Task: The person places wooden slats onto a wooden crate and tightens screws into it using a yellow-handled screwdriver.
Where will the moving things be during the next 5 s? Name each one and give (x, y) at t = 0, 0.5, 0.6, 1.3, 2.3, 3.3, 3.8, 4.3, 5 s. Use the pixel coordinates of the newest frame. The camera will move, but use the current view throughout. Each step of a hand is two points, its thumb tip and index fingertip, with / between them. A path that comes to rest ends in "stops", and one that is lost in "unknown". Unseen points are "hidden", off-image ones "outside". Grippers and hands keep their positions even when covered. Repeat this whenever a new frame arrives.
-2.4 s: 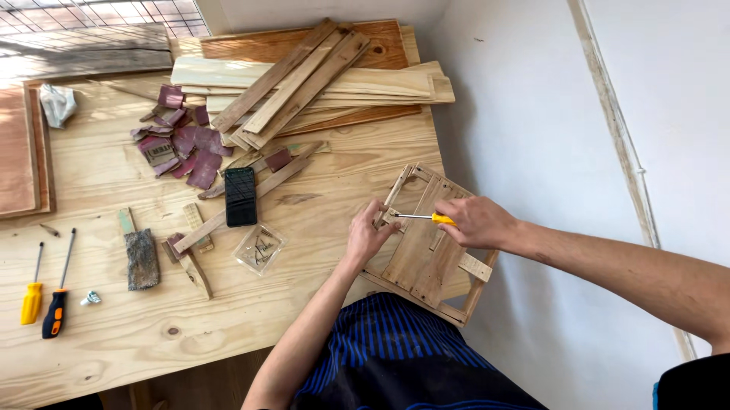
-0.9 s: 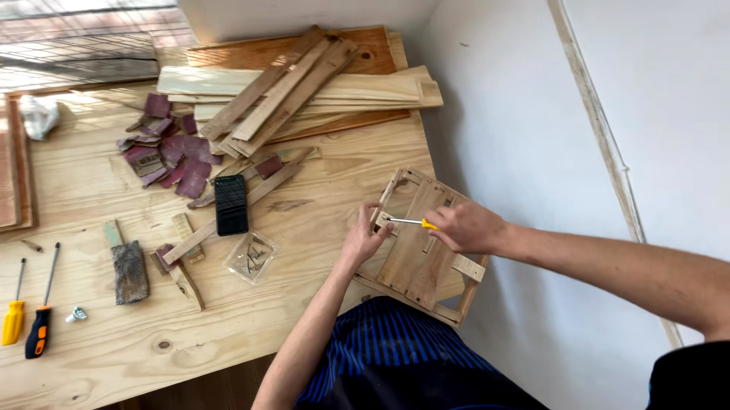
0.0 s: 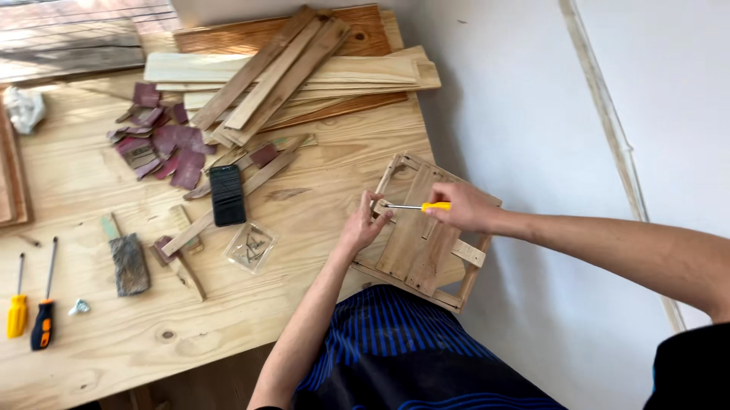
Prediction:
left hand: (393, 213)/(383, 198) (391, 214)/(382, 199) (391, 213)/(382, 199) (390, 213)/(382, 200) (393, 210)/(376, 211) stops

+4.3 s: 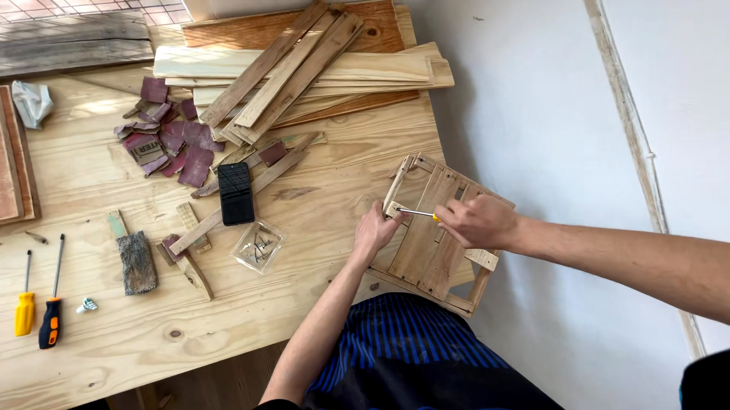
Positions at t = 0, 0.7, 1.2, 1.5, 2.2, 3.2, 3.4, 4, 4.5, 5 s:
right hand: (444, 224)/(445, 217) (442, 210)/(446, 209) (443, 205)/(449, 212) (439, 217)/(444, 216) (440, 209)/(448, 211) (438, 207)/(447, 216) (443, 215)/(448, 214) (437, 212)/(456, 214) stops

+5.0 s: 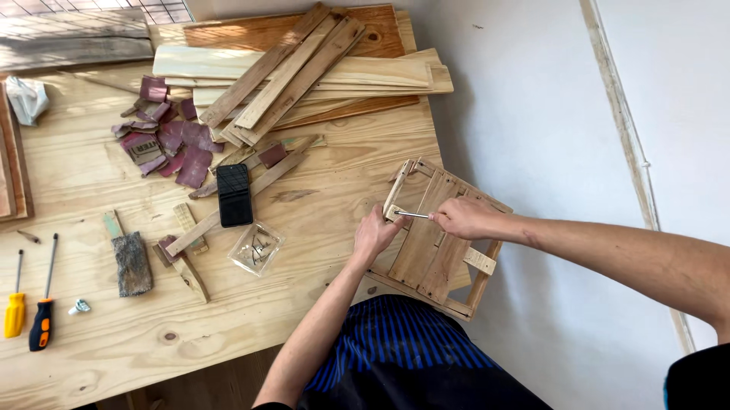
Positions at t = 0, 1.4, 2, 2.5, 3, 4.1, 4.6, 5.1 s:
slatted wooden crate: (436, 238) (432, 243) (433, 242) (433, 240) (433, 240) (436, 240) (434, 240) (418, 230)
long yellow-handled screwdriver: (431, 216) (432, 215) (432, 224) (434, 221) (433, 220) (484, 226) (509, 271) (496, 248)
left hand: (408, 219)/(386, 220) (409, 229)/(394, 219) (409, 229)/(395, 219) (412, 227)/(396, 218) (411, 226)/(395, 217) (395, 205)/(397, 210) (383, 207)/(384, 221) (369, 218)/(350, 206)
right hand: (434, 217)/(448, 234) (440, 219)/(448, 217) (440, 227)/(450, 234) (435, 230)/(451, 235) (432, 224)/(452, 233) (480, 235)/(486, 244) (487, 269)/(495, 274) (478, 244)/(484, 251)

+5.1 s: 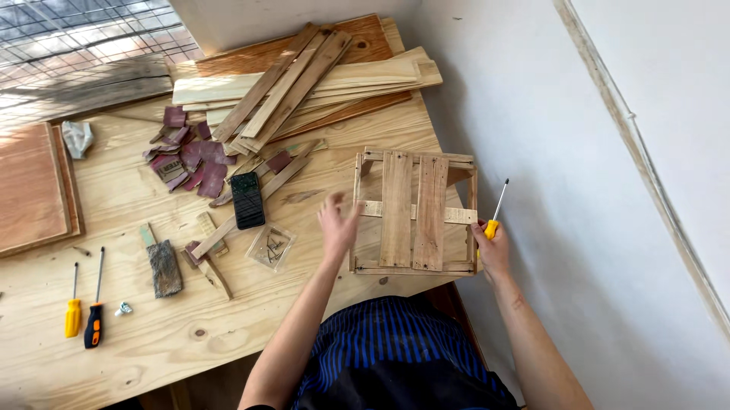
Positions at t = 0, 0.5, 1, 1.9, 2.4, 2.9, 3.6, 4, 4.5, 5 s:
long yellow-handled screwdriver: (493, 222) (488, 219) (487, 222) (483, 209) (514, 215) (482, 251) (477, 225) (438, 148) (527, 228) (503, 245)
small metal screw: hidden hidden hidden hidden (360, 226) (360, 226) (372, 257) (472, 239) (478, 234) (478, 234)
left hand: (364, 203)/(345, 195) (396, 215)/(361, 179) (395, 215)/(351, 190) (385, 222)/(338, 204) (263, 241)/(263, 239) (270, 229)/(268, 238) (335, 195)/(338, 202) (406, 289)/(404, 295) (365, 195)/(367, 192) (375, 185)/(377, 179)
right hand: (473, 220)/(482, 227) (462, 231)/(476, 231) (463, 232)/(477, 234) (461, 221)/(476, 220) (495, 213)/(504, 221) (461, 243)/(469, 255) (449, 228)/(464, 233) (433, 164)/(438, 157) (505, 224)/(511, 225) (477, 238)/(488, 246)

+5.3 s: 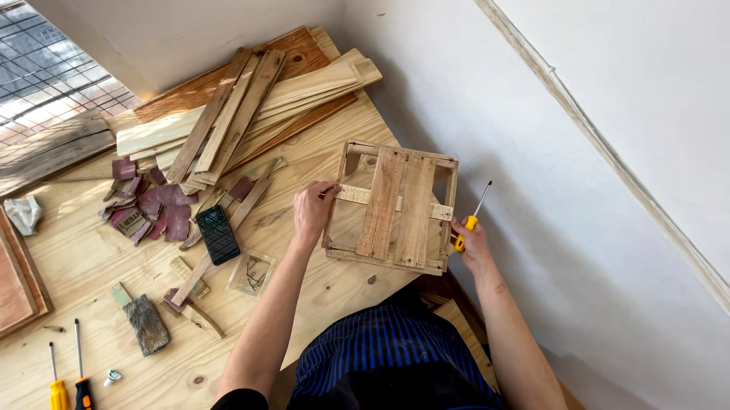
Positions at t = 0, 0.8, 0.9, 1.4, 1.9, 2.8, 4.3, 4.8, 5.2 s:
long yellow-handled screwdriver: (473, 218) (448, 206) (448, 204) (454, 202) (455, 202) (352, 180) (346, 184) (374, 180) (372, 180)
right hand: (448, 217)/(460, 223) (443, 224)/(447, 194) (442, 225)/(447, 188) (438, 224)/(450, 186) (439, 224)/(449, 190) (344, 191)/(346, 185) (345, 194)/(352, 189) (381, 185)/(384, 181) (381, 183)/(384, 179)

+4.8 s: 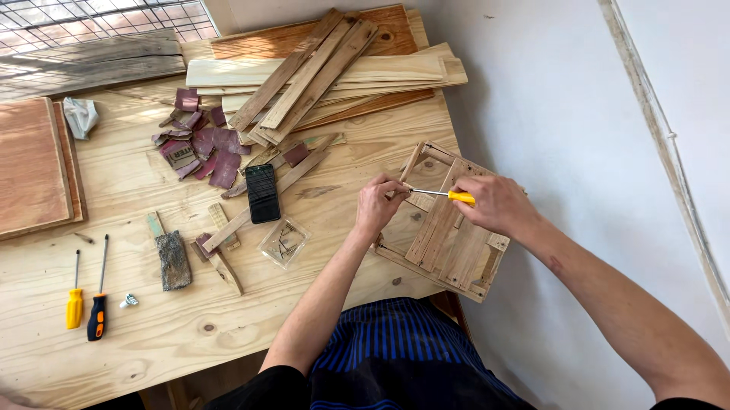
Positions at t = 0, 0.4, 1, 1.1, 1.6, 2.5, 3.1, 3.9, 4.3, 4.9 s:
long yellow-handled screwdriver: (451, 195) (447, 193) (437, 186) (440, 183) (441, 177) (435, 186) (441, 182) (432, 188) (441, 186) (431, 190)
right hand: (457, 202)/(460, 199) (455, 199)/(460, 197) (441, 193)/(450, 189) (445, 185)/(451, 187) (438, 182)/(446, 181) (446, 192)/(447, 183) (438, 188)/(448, 189) (446, 193)/(446, 186) (445, 191)/(451, 188) (448, 197)/(446, 190)

